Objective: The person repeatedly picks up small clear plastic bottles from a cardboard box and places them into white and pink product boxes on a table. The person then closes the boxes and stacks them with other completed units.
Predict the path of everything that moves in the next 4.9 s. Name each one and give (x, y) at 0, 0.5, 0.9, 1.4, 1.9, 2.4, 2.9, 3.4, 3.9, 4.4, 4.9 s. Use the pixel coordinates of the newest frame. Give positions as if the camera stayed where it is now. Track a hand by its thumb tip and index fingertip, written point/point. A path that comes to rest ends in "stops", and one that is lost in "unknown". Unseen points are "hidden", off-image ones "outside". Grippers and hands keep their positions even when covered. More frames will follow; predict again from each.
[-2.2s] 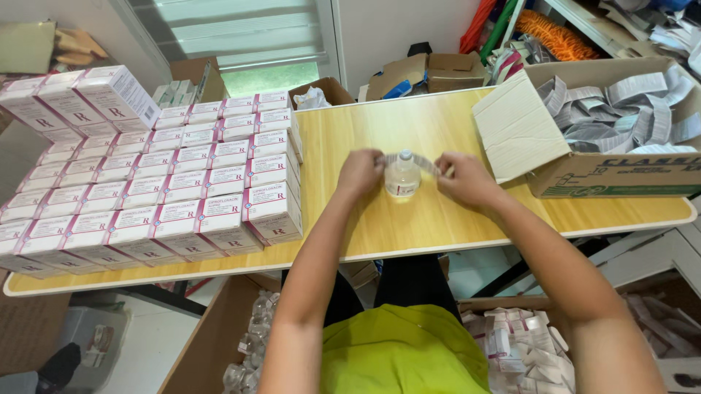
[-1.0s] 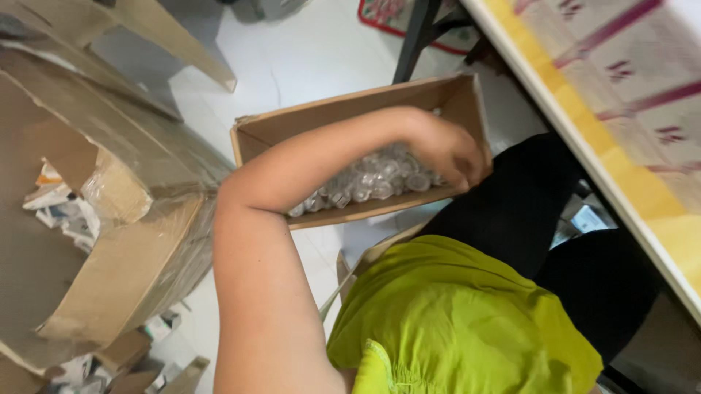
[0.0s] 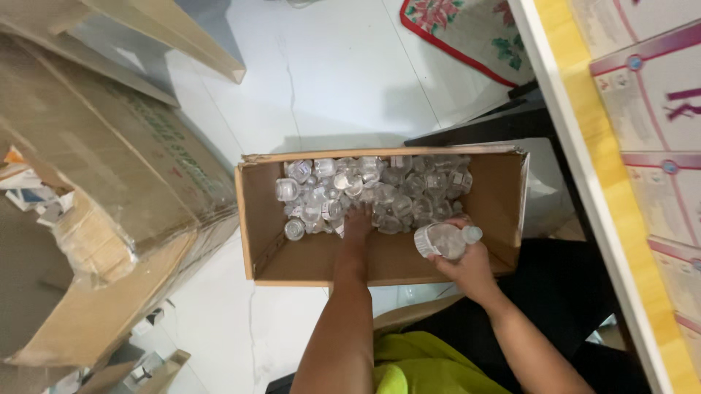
clear plastic bottle: (446, 240) (450, 233) (497, 253) outside outside outside outside outside outside outside outside
clear plastic bottle: hidden hidden (409, 200) outside outside outside outside outside outside stops
folded paper leaflet: (424, 242) (431, 232) (486, 263) outside outside outside outside outside outside outside outside
left hand: (377, 222)/(372, 196) (364, 197)/(361, 189) (397, 208)/(394, 196) outside outside outside outside outside outside outside outside
right hand: (432, 254)/(445, 226) (435, 250)/(448, 220) (469, 265)/(491, 229) outside outside outside outside outside outside outside outside

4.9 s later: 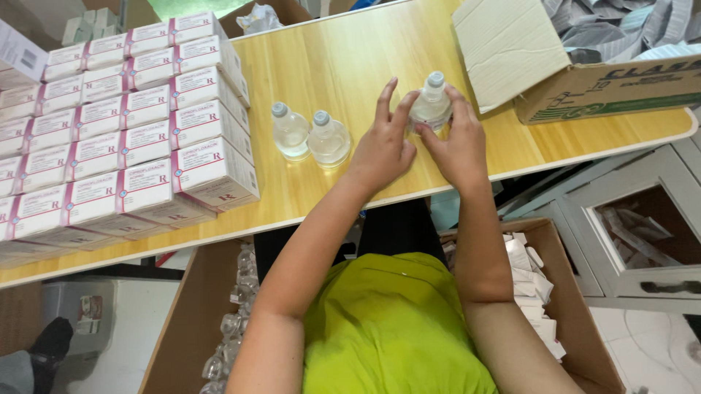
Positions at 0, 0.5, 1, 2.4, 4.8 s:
folded paper leaflet: (416, 118) (394, 95) stops
left hand: (406, 146)/(415, 91) (418, 149)/(430, 96) (513, 251)/(543, 234) (514, 289)/(501, 281) unknown
right hand: (417, 128)/(448, 85) (449, 162)/(479, 115) (510, 237)/(535, 222) (580, 334)/(581, 328) unknown

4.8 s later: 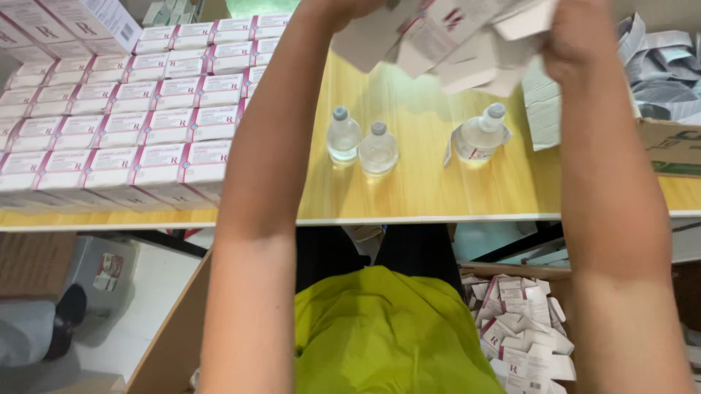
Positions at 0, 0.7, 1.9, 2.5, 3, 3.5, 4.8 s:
clear plastic bottle: (378, 151) (378, 151) (378, 151) (378, 151) (397, 115) hidden hidden
bunch of flat white and pink cartons: hidden (440, 54) (508, 59) (499, 36) stops
white and pink product box: hidden (412, 49) (493, 65) (484, 50) (471, 48) (468, 45) (439, 73)

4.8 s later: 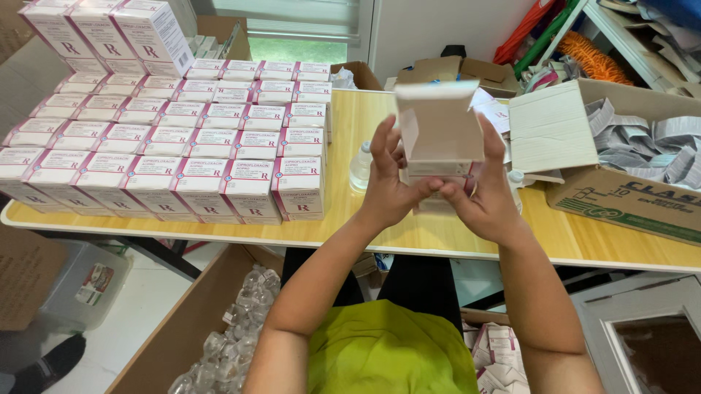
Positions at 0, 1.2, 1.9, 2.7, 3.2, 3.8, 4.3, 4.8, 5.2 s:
clear plastic bottle: (514, 188) (514, 188) (514, 188) (524, 228) (517, 204) (510, 218) (511, 205) (519, 214) (486, 181)
folded paper leaflet: (461, 181) (461, 181) (461, 181) (478, 186) (487, 188) (489, 210) (495, 205) (496, 216) (458, 190)
white and pink product box: (438, 148) (417, 208) (421, 193) (430, 189) (430, 189) (430, 189) (430, 189) (430, 189) (430, 181)
left hand: (441, 186)/(400, 118) (404, 160)/(410, 144) (426, 223)/(393, 174) (508, 256)/(508, 201) (530, 257)/(494, 203) (507, 245)/(482, 188) (526, 253)/(481, 194) (489, 259)/(471, 203) (443, 208)/(424, 165)
right hand: (446, 187)/(473, 124) (445, 241)/(437, 176) (481, 215)/(522, 191) (523, 251)/(520, 213) (510, 236)/(536, 196) (506, 240)/(501, 200) (501, 230)/(523, 195) (501, 229)/(528, 199) (479, 210)/(495, 158)

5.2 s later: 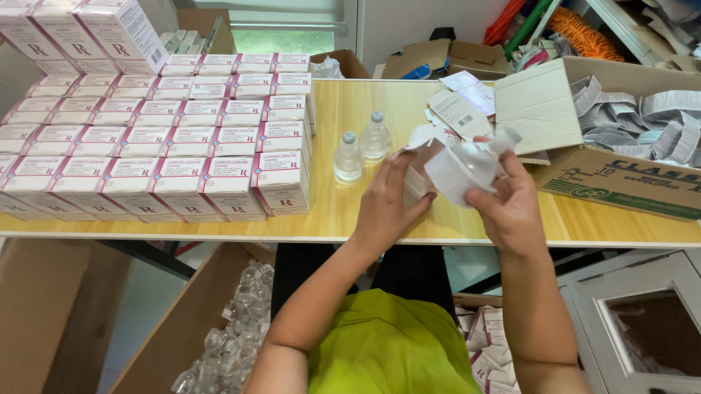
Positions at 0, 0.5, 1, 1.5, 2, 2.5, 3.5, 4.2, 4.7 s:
clear plastic bottle: (473, 165) (414, 183) (410, 179) hidden hidden hidden hidden hidden hidden
folded paper leaflet: (448, 175) (422, 196) (416, 188) hidden hidden hidden hidden hidden hidden
white and pink product box: (418, 166) (407, 175) (413, 178) (413, 179) (415, 177) (419, 178) (426, 189) (420, 192) (440, 189)
left hand: (433, 194)/(413, 150) (427, 210)/(410, 167) (426, 207)/(401, 164) (423, 215)/(407, 177) (421, 211)/(419, 180) (430, 220)/(425, 181) (421, 206)/(411, 168) (419, 206)/(401, 176) (433, 222)/(434, 183)
right hand: (468, 195)/(485, 142) (427, 208)/(442, 164) (424, 206)/(437, 169) (425, 207)/(421, 179) (427, 218)/(422, 205) (429, 214)/(426, 204) (444, 190)/(442, 173) (435, 197)/(431, 188) (442, 219)/(449, 189)

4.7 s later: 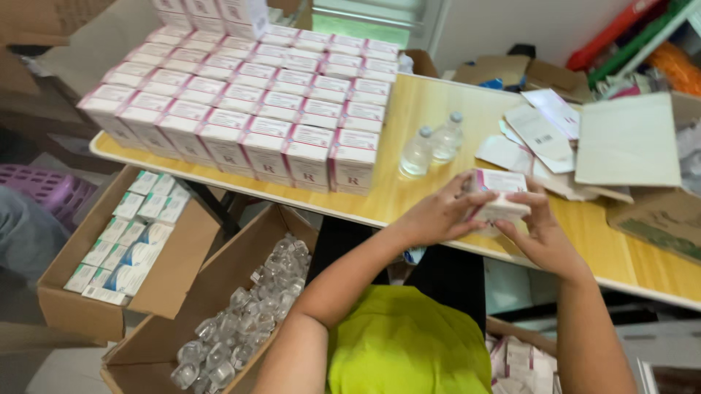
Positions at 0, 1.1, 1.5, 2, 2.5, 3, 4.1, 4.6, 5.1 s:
clear plastic bottle: (416, 153) (416, 153) (416, 153) (416, 153) (416, 153) (416, 153) (468, 187) (470, 188) (494, 181)
white and pink product box: (501, 196) outside (269, 2) stops
folded paper leaflet: hidden hidden hidden hidden hidden outside (461, 161) (486, 176) (506, 179)
left hand: (486, 228)/(495, 189) (274, 126)/(273, 122) (282, 131)/(276, 117) (487, 173)/(487, 155) (527, 203)/(527, 187) (499, 182)/(501, 158) (458, 213)/(453, 154) (460, 209)/(466, 167) (471, 231)/(479, 169)
right hand: (496, 227)/(509, 198) (290, 17)/outside (345, 74)/(326, 18) (572, 135)/(570, 119) (690, 174)/(687, 147) outside (486, 173)/(485, 170) (485, 179)/(478, 171) (470, 207)/(503, 168)

